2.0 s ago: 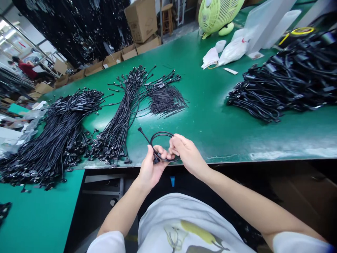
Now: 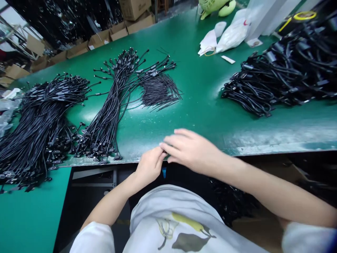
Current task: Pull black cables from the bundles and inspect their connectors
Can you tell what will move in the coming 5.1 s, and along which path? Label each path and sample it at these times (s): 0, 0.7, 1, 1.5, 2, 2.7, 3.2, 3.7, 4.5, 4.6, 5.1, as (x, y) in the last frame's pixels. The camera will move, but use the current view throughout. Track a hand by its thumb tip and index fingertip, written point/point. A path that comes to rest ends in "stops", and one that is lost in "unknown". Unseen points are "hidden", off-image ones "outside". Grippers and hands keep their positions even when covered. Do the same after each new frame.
black cable: (164, 153) (172, 147) (153, 137) (151, 144) (157, 151) (152, 151) (157, 143) (159, 146) (160, 153) (160, 152) (157, 147)
black twist tie: hidden hidden hidden hidden (177, 102) (175, 104) (152, 147) hidden hidden hidden hidden
left hand: (167, 154)/(167, 159) (165, 147)/(166, 156) (152, 138)/(156, 145) (154, 145)/(158, 151) (156, 152)/(160, 158) (151, 153)/(157, 159) (155, 148)/(161, 142) (158, 154)/(163, 147) (160, 154)/(164, 153) (160, 152)/(165, 151) (152, 158)/(165, 161)
right hand: (170, 149)/(168, 145) (171, 127)/(170, 132) (180, 93)/(180, 94) (182, 96)/(183, 97) (182, 99)/(183, 100) (182, 101)/(182, 103) (163, 154)/(160, 154) (157, 161)/(156, 159) (159, 161)/(166, 161) (160, 156)/(167, 158) (156, 144)/(164, 150)

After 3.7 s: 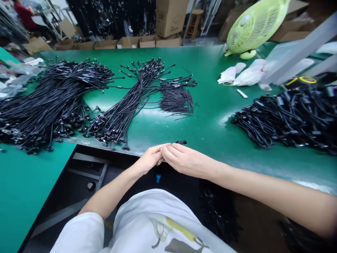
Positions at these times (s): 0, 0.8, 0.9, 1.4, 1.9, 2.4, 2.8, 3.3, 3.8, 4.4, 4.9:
black cable: (173, 145) (173, 152) (173, 150) (171, 145) (170, 149) (166, 149) (170, 147) (216, 128) (238, 122) hidden hidden
black cable: hidden hidden hidden hidden hidden hidden hidden hidden hidden (83, 101) (172, 65)
left hand: (171, 151)/(174, 148) (175, 151)/(176, 152) (175, 150)/(178, 151) (164, 154)/(175, 159) (172, 166)/(179, 173) (170, 148)/(177, 148) (170, 151)/(173, 147) (158, 147)/(159, 133) (122, 128)/(123, 121) (74, 80)/(88, 88) (87, 133)/(91, 136)
right hand: (169, 157)/(166, 156) (170, 158)/(175, 160) (172, 154)/(177, 158) (172, 142)/(176, 151) (172, 146)/(175, 155) (172, 153)/(170, 158) (186, 152)/(179, 153) (222, 137)/(216, 132) (239, 128)/(237, 125) (171, 123)/(168, 117) outside

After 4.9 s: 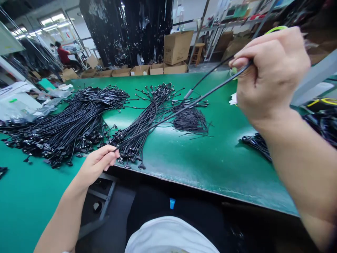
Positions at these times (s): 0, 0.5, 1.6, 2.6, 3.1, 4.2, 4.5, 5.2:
black cable: (197, 100) (181, 174) (202, 170) (196, 166) (201, 173) (207, 170) (195, 176) (186, 159)
left hand: (114, 152)/(117, 155) (169, 170)/(174, 164) (196, 169)/(200, 172) (185, 158)/(195, 172) (205, 185)/(204, 184) (202, 174)/(198, 180) (197, 178)/(188, 182) (184, 158)/(183, 168)
right hand: (251, 52)/(229, 50) (205, 178)/(205, 179) (206, 167)/(208, 153) (210, 151)/(204, 160) (196, 158)/(196, 160) (207, 171)/(203, 165) (202, 178)/(202, 184) (216, 122)/(216, 124)

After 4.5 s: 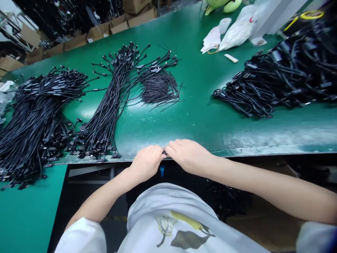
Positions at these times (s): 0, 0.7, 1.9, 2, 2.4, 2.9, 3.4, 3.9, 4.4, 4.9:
black cable: (164, 151) (154, 137) (162, 145) (164, 148) (159, 143) (152, 160) (158, 152) (155, 148) (155, 141) (158, 147)
left hand: (165, 153)/(161, 158) (151, 136)/(154, 146) (158, 153)/(158, 139) (161, 155)/(162, 142) (158, 147)/(164, 137) (143, 142)/(163, 150) (162, 159)/(157, 143) (159, 152)/(160, 147) (158, 146)/(158, 142) (160, 143)/(162, 146)
right hand: (170, 152)/(172, 156) (184, 84)/(185, 85) (161, 160)/(160, 157) (164, 162)/(166, 159) (161, 150)/(163, 153) (158, 158)/(163, 163) (159, 155)/(168, 163) (162, 148)/(170, 154) (161, 140)/(164, 135) (164, 136)/(167, 135)

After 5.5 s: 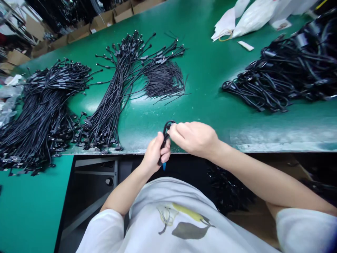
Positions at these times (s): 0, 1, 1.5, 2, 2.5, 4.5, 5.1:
black cable: (164, 141) (211, 98) (244, 92) hidden hidden hidden hidden
black cable: hidden hidden hidden (101, 107) (78, 141) (143, 128) (155, 137)
left hand: (162, 130)/(168, 145) (170, 138)/(174, 133) (122, 129)/(125, 123) (98, 108)/(102, 109) (68, 190)/(80, 170) (100, 149)/(111, 147) (146, 140)/(154, 144)
right hand: (168, 131)/(170, 134) (223, 107)/(220, 95) (256, 93)/(267, 84) unknown

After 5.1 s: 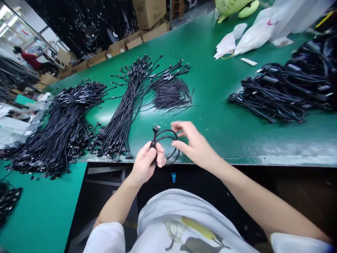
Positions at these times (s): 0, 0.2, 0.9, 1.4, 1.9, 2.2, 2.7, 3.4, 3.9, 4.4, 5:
black cable: (165, 145) (166, 145) (177, 158) (178, 161) (178, 146) (174, 155) (172, 144) (168, 139) (165, 151) (164, 170) (164, 149)
black twist tie: hidden hidden hidden hidden hidden hidden (180, 108) (167, 145) hidden hidden hidden
left hand: (157, 148)/(164, 152) (155, 142)/(166, 155) (182, 165)/(188, 173) (179, 156)/(185, 164) (177, 152)/(177, 160) (174, 154)/(170, 164) (168, 146)/(169, 155) (167, 142)/(172, 137) (168, 157)/(170, 158) (172, 162)/(171, 164) (164, 151)/(166, 148)
right hand: (170, 139)/(172, 136) (171, 134)/(173, 142) (168, 134)/(166, 138) (169, 130)/(170, 139) (176, 137)/(173, 140) (181, 155)/(183, 158) (182, 107)/(185, 110) (173, 149)/(172, 152) (171, 162)/(167, 156) (170, 164)/(176, 158) (173, 148)/(170, 148)

